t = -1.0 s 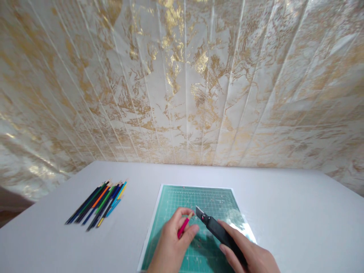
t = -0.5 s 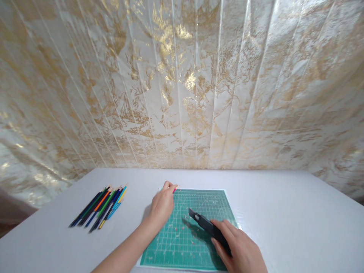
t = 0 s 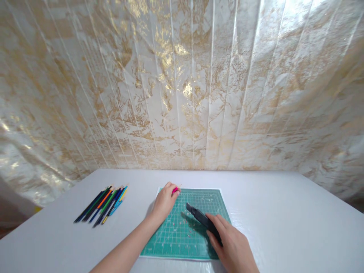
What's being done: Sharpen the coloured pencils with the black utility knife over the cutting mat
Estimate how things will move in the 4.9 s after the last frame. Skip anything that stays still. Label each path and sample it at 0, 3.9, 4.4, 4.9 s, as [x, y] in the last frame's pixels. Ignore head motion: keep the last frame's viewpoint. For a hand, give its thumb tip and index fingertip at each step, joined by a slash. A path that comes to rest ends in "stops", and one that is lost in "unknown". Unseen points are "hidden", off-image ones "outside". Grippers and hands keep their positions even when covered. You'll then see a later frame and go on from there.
pink coloured pencil: [175, 191] [178, 210] hidden hidden
left hand: [182, 193]/[181, 187] [183, 206]/[189, 204] unknown

